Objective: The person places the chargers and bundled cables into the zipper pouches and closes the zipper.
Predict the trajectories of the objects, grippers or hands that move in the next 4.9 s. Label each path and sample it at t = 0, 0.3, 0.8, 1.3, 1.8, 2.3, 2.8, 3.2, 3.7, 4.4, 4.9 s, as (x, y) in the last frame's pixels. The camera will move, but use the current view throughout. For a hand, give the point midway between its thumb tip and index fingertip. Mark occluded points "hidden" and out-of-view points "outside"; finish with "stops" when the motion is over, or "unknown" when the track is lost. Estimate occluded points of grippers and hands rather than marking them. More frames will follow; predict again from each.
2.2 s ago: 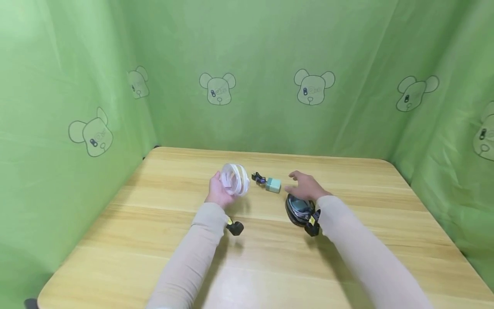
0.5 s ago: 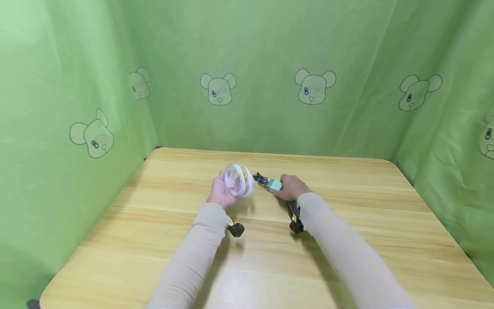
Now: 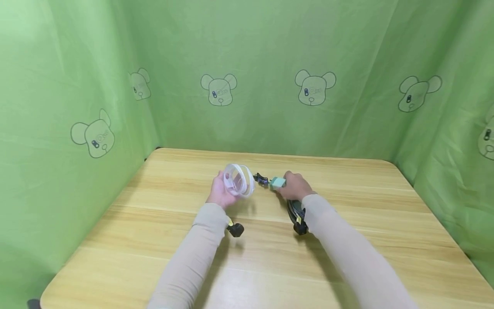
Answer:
clear zipper pouch with white trim: (239, 180) (239, 179) (241, 179) (245, 181) (248, 180) (249, 179) (250, 179) (251, 178) (252, 178) stops
mint green charger: (278, 183) (281, 179) (287, 176) (290, 172) (290, 169) (288, 168) (286, 168) (284, 167) (278, 166) (273, 168) (272, 168)
left hand: (239, 169) (237, 170) (242, 169) (248, 170) (249, 169) (251, 168) (251, 168) (253, 168) (255, 169) stops
right hand: (292, 184) (295, 181) (301, 177) (305, 174) (305, 172) (303, 170) (301, 169) (299, 170) (294, 169) (288, 170) (287, 172)

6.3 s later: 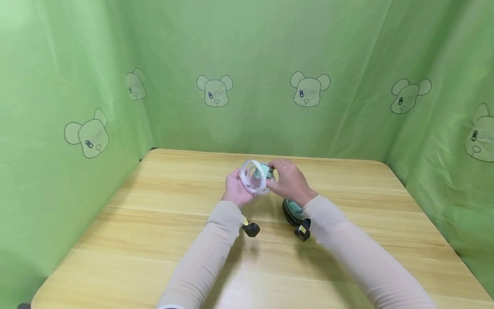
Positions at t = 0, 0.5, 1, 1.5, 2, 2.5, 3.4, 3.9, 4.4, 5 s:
clear zipper pouch with white trim: (255, 177) (256, 176) (256, 177) (255, 178) (255, 177) (251, 179) (243, 181) stops
mint green charger: (263, 173) (261, 174) (259, 175) (257, 177) (256, 178) (251, 181) (242, 184) stops
left hand: (258, 167) (260, 167) (260, 167) (259, 167) (260, 168) (256, 169) (246, 171) stops
right hand: (276, 174) (276, 175) (274, 177) (273, 178) (272, 179) (270, 178) (274, 176) (273, 182) (271, 187) (269, 192)

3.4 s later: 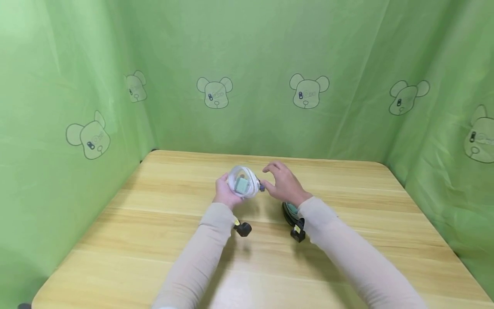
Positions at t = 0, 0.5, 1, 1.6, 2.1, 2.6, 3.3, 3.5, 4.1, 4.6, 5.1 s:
bundled black cable: (262, 185) (262, 185) (262, 185) (259, 185) (262, 191) (261, 190) (267, 183) (268, 182) (272, 179) (275, 175) (276, 172)
right hand: (274, 177) (273, 183) (270, 188) (269, 193) (275, 198) (276, 194) (280, 187) (281, 185) (284, 182) (287, 178) (287, 174)

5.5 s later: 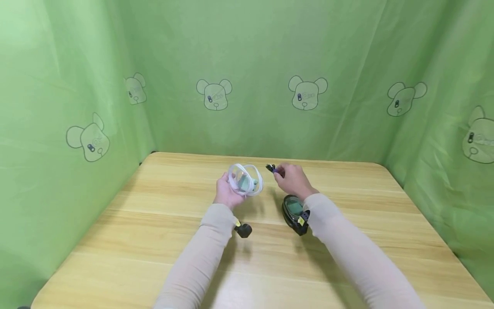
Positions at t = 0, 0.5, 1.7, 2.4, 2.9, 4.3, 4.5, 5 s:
bundled black cable: (274, 170) (274, 167) (270, 165) (267, 166) (264, 167) (259, 175) (258, 176) (255, 177)
left hand: (245, 170) (245, 170) (247, 170) (251, 169) (249, 169) (255, 169) stops
right hand: (286, 173) (286, 170) (283, 167) (279, 167) (276, 169) (271, 175) stops

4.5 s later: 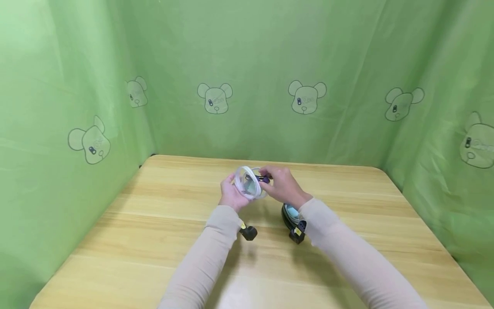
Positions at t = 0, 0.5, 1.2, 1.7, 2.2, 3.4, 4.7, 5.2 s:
clear zipper pouch with white trim: (249, 182) (249, 182) (249, 182) (249, 181) (249, 180) (249, 175) (251, 172) (252, 170)
mint green charger: (250, 187) hidden hidden hidden hidden hidden (255, 176) (256, 174)
bundled black cable: (258, 179) (255, 180) (253, 181) (251, 181) (247, 180) (245, 177) (250, 170) (251, 168)

